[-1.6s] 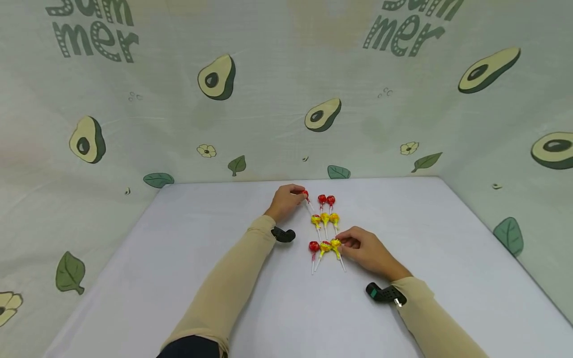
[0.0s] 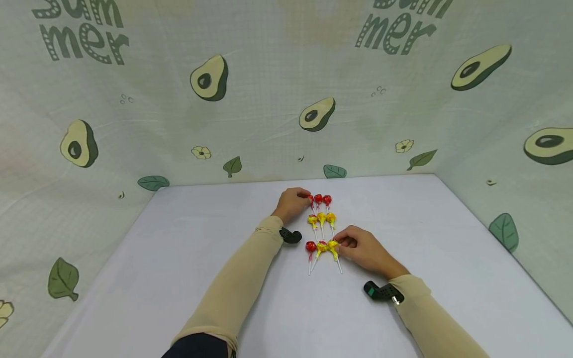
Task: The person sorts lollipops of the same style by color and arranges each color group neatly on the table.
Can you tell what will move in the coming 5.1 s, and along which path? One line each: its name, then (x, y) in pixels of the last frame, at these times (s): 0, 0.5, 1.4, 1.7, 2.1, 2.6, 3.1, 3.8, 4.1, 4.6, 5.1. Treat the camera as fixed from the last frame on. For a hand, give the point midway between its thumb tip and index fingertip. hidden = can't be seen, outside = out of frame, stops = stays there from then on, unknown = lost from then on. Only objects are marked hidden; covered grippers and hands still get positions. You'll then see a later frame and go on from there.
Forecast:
yellow lollipop: (332, 246) (332, 246) (332, 246) (332, 246) (332, 245) (332, 245) (332, 245) (333, 244) (336, 241) (339, 234) (341, 223)
left hand: (313, 199) (312, 199) (305, 196) (305, 205) (306, 220) (311, 236) (313, 241) (313, 244) stops
right hand: (338, 248) (338, 248) (338, 248) (337, 248) (338, 248) (336, 248) (337, 247) (338, 246) (340, 243) (343, 235) (345, 223)

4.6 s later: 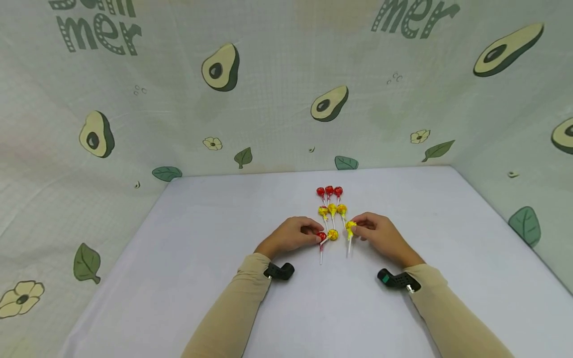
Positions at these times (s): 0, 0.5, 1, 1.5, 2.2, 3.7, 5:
yellow lollipop: (351, 227) (353, 216) (353, 207) stops
right hand: (355, 228) (357, 216) (358, 207) (356, 205) (354, 206) (361, 206) (341, 228)

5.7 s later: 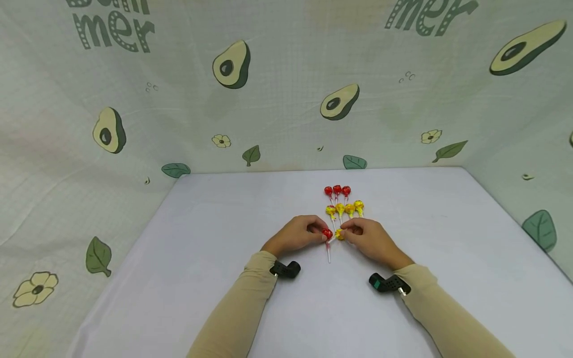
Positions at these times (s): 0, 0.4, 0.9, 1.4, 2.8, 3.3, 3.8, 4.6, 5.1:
red lollipop: (328, 234) (327, 232) (326, 230) (325, 229) (318, 210) (314, 200) (317, 194) (317, 188) (318, 187)
left hand: (329, 237) (328, 235) (328, 233) (328, 232) (320, 211) (315, 201) (317, 195) (317, 188) (319, 187)

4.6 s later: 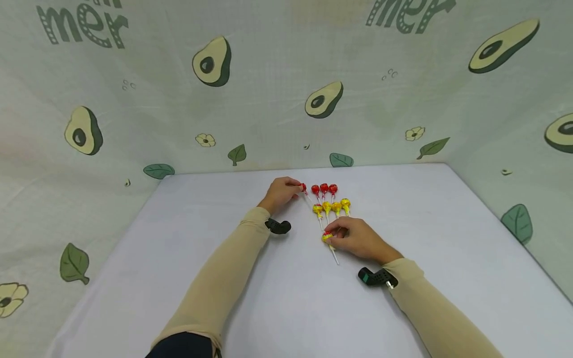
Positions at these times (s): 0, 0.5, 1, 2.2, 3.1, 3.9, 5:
left hand: (303, 187) (305, 186) (306, 188) (309, 190) (307, 189) (301, 195) (297, 219)

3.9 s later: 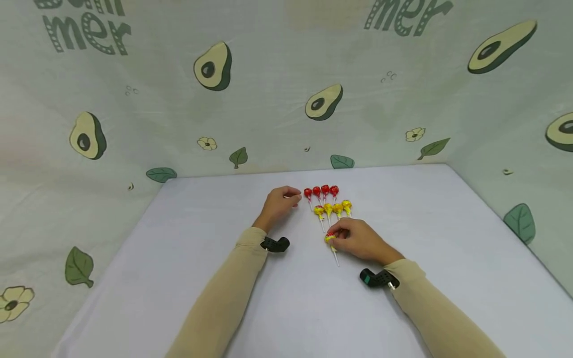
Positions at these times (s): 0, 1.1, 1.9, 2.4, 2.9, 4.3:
yellow lollipop: (329, 238) (335, 230) (350, 218) (356, 213) (359, 208) (355, 204)
left hand: (302, 197) (298, 221) (293, 219) stops
right hand: (331, 242) (337, 235) (353, 220) (360, 214) (363, 208) (360, 203)

